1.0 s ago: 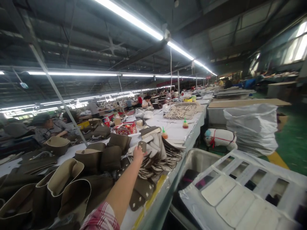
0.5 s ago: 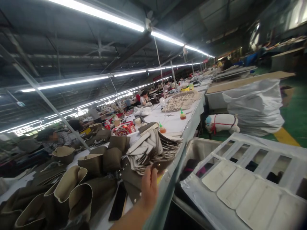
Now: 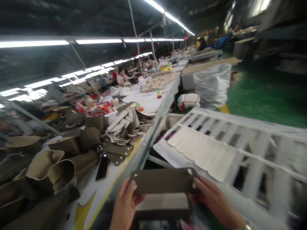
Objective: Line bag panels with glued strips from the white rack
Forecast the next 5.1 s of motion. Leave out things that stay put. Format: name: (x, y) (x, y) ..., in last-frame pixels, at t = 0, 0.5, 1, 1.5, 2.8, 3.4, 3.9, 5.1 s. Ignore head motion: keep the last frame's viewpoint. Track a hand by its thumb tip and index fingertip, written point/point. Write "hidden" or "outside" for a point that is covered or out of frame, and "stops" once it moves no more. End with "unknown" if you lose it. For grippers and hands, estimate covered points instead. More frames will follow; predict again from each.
olive oblong base panel with metal studs: (164, 181) (152, 204) (151, 201) (151, 201) (149, 199) (148, 203) (152, 201) (144, 199)
left hand: (135, 183)/(132, 179) (130, 213)/(126, 220) (130, 204)/(124, 212) unknown
right hand: (195, 180)/(189, 183) (189, 202)/(194, 213) (186, 198)/(193, 209) (185, 198)/(193, 209) (175, 196)/(186, 209) (185, 200)/(192, 210) (187, 201)/(193, 209) (136, 217)/(136, 186)

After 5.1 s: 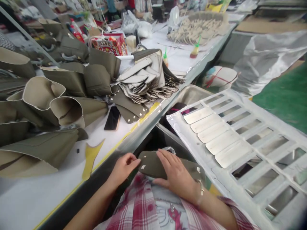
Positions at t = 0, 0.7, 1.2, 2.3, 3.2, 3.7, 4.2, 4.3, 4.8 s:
olive bag body with wrapped handle: hidden hidden hidden hidden hidden hidden (162, 187) (162, 187) (173, 189)
left hand: (138, 159)/(135, 163) (140, 157)/(135, 162) (141, 161)/(142, 146) (158, 174)/(160, 154) (167, 178)/(166, 159) (164, 162)/(161, 157) (156, 147)/(157, 152) (140, 144)/(151, 146) (144, 158)/(148, 151)
right hand: (156, 180)/(158, 153) (143, 171)/(146, 151) (150, 177)/(152, 151) (176, 183)/(177, 155) (167, 168)/(175, 161) (173, 162)/(174, 157) (178, 157)/(182, 162) (173, 159)/(177, 157) (156, 157)/(162, 155)

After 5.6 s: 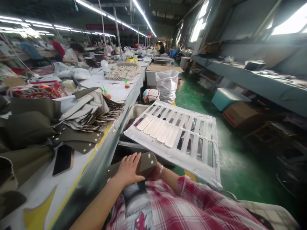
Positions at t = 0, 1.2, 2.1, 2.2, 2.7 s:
olive oblong base panel with metal studs: (133, 167) (126, 160) (123, 170) stops
olive bag body with wrapped handle: (150, 174) (148, 164) hidden hidden hidden
left hand: (141, 176)/(139, 153) (142, 160)/(136, 139) (152, 164)/(150, 147) (152, 164)/(151, 147) (150, 164)/(148, 146)
right hand: (150, 158)/(143, 165) (160, 150)/(160, 152) (155, 162)/(155, 156) (155, 162)/(155, 156) (149, 159)/(152, 170)

